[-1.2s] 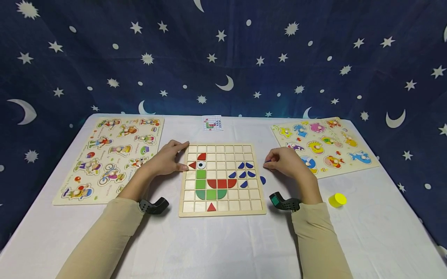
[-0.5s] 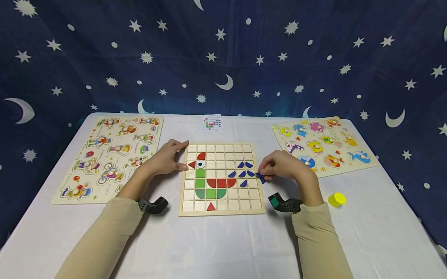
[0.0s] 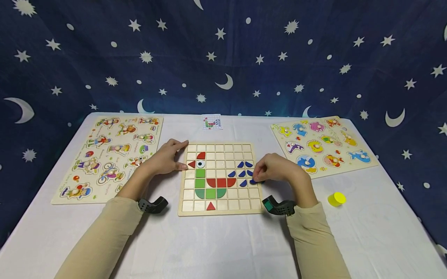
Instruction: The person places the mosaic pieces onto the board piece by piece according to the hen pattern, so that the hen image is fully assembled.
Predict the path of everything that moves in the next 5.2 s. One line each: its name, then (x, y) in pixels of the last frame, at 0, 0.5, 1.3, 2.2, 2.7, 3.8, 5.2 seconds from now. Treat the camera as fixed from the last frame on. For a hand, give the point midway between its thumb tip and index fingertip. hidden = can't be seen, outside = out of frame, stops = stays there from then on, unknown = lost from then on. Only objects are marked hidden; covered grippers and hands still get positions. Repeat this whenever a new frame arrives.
right hand: (257, 181) (257, 184) (256, 185) (256, 174) (255, 176) (265, 179) (265, 178)

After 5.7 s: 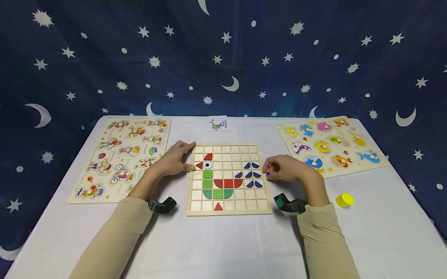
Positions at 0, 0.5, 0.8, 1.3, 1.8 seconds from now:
blue semicircle mosaic piece: (267, 173) (267, 167) (261, 166) (261, 194) (260, 194)
right hand: (268, 177) (270, 169) (260, 170) (264, 197) (263, 197)

